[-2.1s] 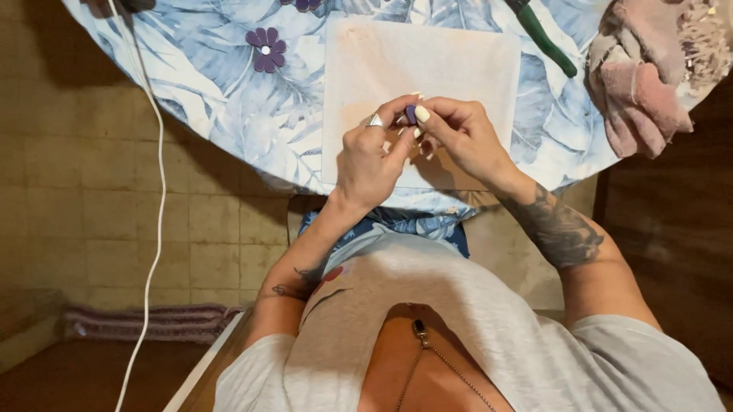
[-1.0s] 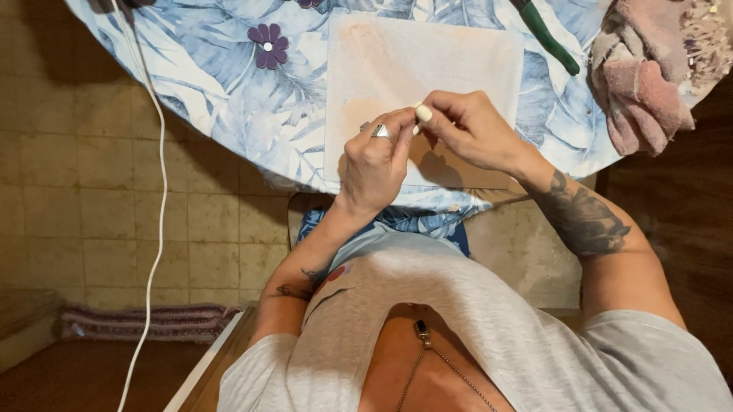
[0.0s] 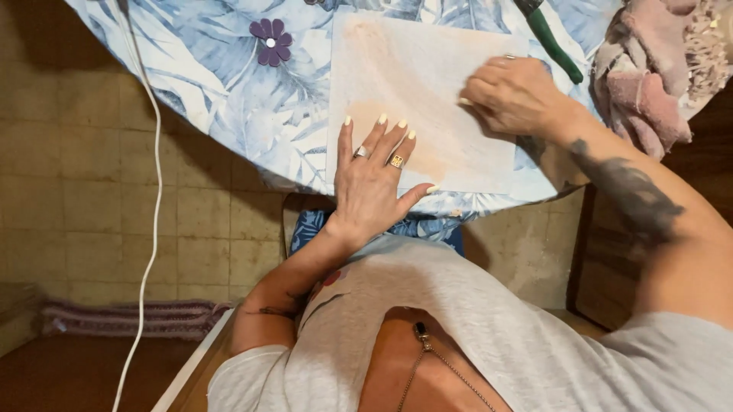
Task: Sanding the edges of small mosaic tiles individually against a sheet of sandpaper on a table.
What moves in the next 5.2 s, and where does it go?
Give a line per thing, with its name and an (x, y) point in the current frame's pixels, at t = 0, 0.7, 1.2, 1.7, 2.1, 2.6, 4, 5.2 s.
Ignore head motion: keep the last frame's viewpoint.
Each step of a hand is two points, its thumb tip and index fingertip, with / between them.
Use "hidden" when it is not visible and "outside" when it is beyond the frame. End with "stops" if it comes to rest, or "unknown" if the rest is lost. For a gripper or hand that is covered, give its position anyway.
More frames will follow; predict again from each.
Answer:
small purple petal-shaped mosaic tile: hidden hidden (443, 97) (449, 93) (446, 100) (441, 109) (416, 143) hidden
left hand: (432, 184)/(412, 140) (433, 148)/(422, 104) (439, 108)/(451, 73) (443, 102)/(459, 71) (431, 117)/(442, 89) (429, 127)/(438, 94) (415, 147)/(414, 139) (427, 180)/(416, 132)
right hand: (456, 104)/(473, 100) (466, 93)/(467, 114) (452, 82)/(438, 111) (459, 83)/(437, 110) (445, 98)/(438, 114) (448, 91)/(443, 117) (421, 140)/(429, 141) (392, 76)/(399, 81)

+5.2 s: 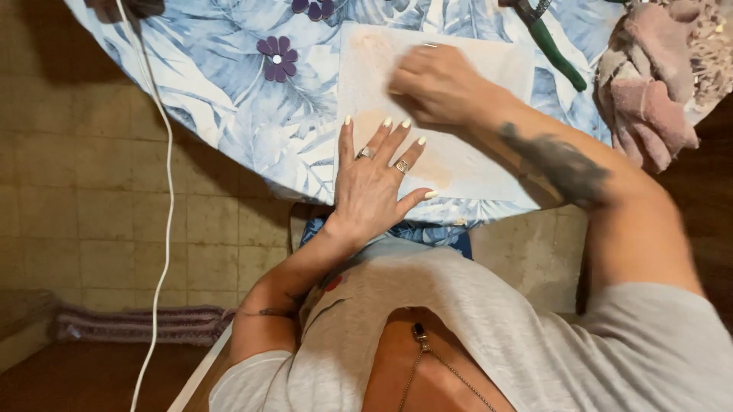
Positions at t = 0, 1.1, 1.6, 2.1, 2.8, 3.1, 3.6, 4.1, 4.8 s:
small purple petal-shaped mosaic tile: hidden hidden (453, 110) (450, 110) (440, 110) (434, 113) (435, 121) (433, 119) (320, 93)
left hand: (431, 190)/(420, 143) (433, 185)/(421, 138) (440, 143)/(442, 102) (437, 131)/(447, 103) (427, 128)/(436, 103) (422, 135)/(427, 109) (421, 140)/(430, 110) (416, 135)/(431, 108) (313, 94)/(319, 79)
right hand: (395, 89)/(402, 94) (492, 95)/(490, 98) (458, 103)/(462, 125) (471, 113)/(464, 126) (457, 117)/(450, 124) (442, 117)/(441, 125) (440, 125)/(443, 131) (439, 118)/(441, 129) (370, 98)/(375, 99)

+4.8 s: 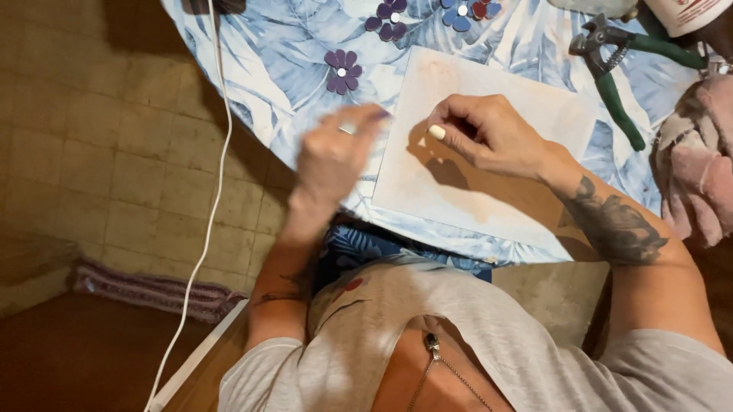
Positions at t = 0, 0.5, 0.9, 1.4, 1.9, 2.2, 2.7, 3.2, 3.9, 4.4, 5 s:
small purple petal-shaped mosaic tile: (380, 114) (319, 75) (320, 73) (326, 75) stops
small purple petal-shaped mosaic tile: (355, 71) (355, 71) (355, 71) (355, 71) (354, 71) (387, 83) (469, 126) (481, 140) hidden hidden hidden
left hand: (377, 118)/(386, 105) (320, 72)/(312, 61) (305, 76)/(309, 66) (309, 79)/(311, 68) (305, 75)/(298, 56) (361, 95)/(348, 65) (466, 134)/(467, 123) (476, 146)/(493, 129) (493, 164)/(494, 140) (488, 233)/(482, 180) (486, 241)/(482, 179)
right hand: (433, 131)/(436, 133) (450, 114)/(447, 118) (443, 103)/(440, 103) (367, 69)/(366, 52) (359, 75)/(361, 57) (395, 82)/(393, 70) (480, 127)/(478, 121) (505, 132)/(503, 129) (497, 150)/(502, 166) (524, 206)/(532, 203) (523, 195)/(532, 196)

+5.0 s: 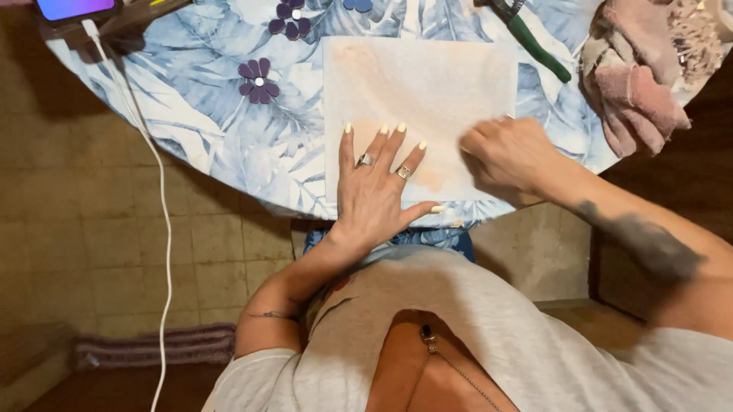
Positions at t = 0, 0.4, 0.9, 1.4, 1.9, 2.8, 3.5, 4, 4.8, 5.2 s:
small purple petal-shaped mosaic tile: hidden hidden hidden hidden (441, 133) (429, 122) (427, 138) (422, 152) hidden hidden
left hand: (442, 207)/(423, 148) (442, 207)/(423, 150) (440, 210)/(424, 148) (443, 208)/(422, 151) (437, 149)/(424, 116) (422, 136)/(423, 117) (416, 144)/(418, 123) (422, 160)/(420, 139) (430, 200)/(411, 150) (432, 208)/(411, 151)
right hand: (467, 153)/(477, 152) (346, 60)/(357, 61) (420, 115)/(431, 112) (493, 166)/(506, 162) (446, 122)/(456, 156) (433, 129)/(431, 156) (434, 130)/(422, 158) (427, 140)/(424, 178) (374, 79)/(395, 92) (478, 167)/(490, 164)

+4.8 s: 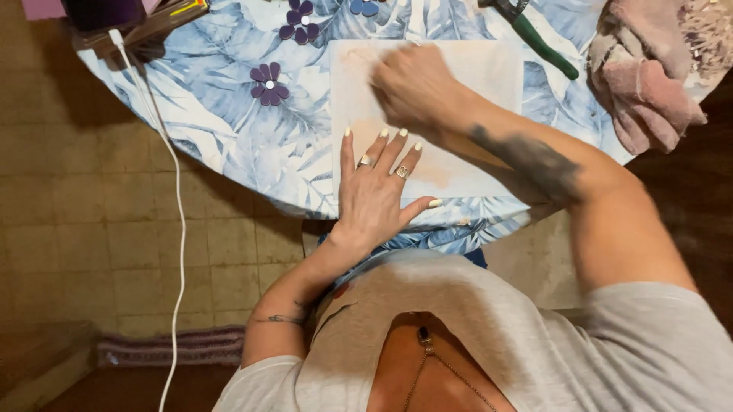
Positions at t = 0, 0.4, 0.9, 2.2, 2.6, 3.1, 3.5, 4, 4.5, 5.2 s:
left hand: (434, 198)/(416, 148) (437, 205)/(416, 148) (436, 206)/(414, 147) (420, 153)/(422, 114) (441, 149)/(441, 138) (436, 177)/(419, 146) (435, 189)/(416, 148) (429, 191)/(418, 146) (435, 198)/(417, 147) (427, 189)/(414, 149)
right hand: (379, 80)/(400, 92) (484, 165)/(496, 161) (404, 111)/(416, 111) (452, 129)/(461, 156) (450, 130)/(460, 155) (443, 119)/(463, 117) (348, 96)/(368, 98) (459, 102)/(467, 105) (462, 130)/(472, 129) (472, 126)/(467, 125)

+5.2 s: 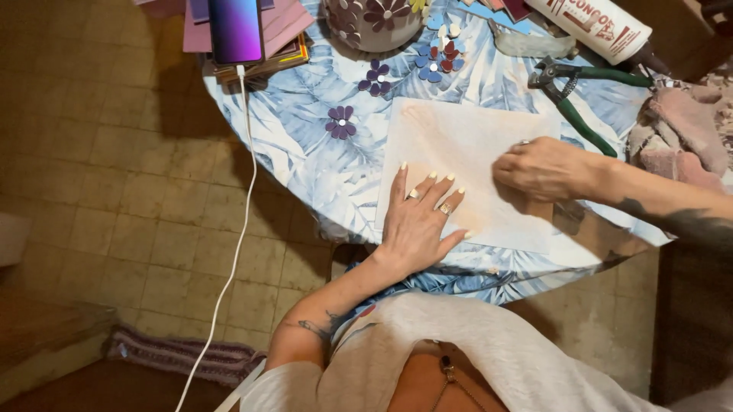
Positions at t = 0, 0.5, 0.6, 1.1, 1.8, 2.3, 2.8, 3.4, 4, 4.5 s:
left hand: (467, 230)/(460, 193) (473, 196)/(473, 176) (476, 192)/(475, 178) (459, 221)/(457, 189) (467, 239)/(455, 189) (467, 240)/(455, 189) stops
right hand: (515, 184)/(511, 182) (477, 179)/(481, 193) (475, 178)/(485, 196) (506, 187)/(513, 190) (505, 193)/(516, 196) (438, 150)/(450, 152) (428, 136)/(443, 139) (477, 179)/(488, 176) (509, 202)/(523, 196) (442, 149)/(454, 151)

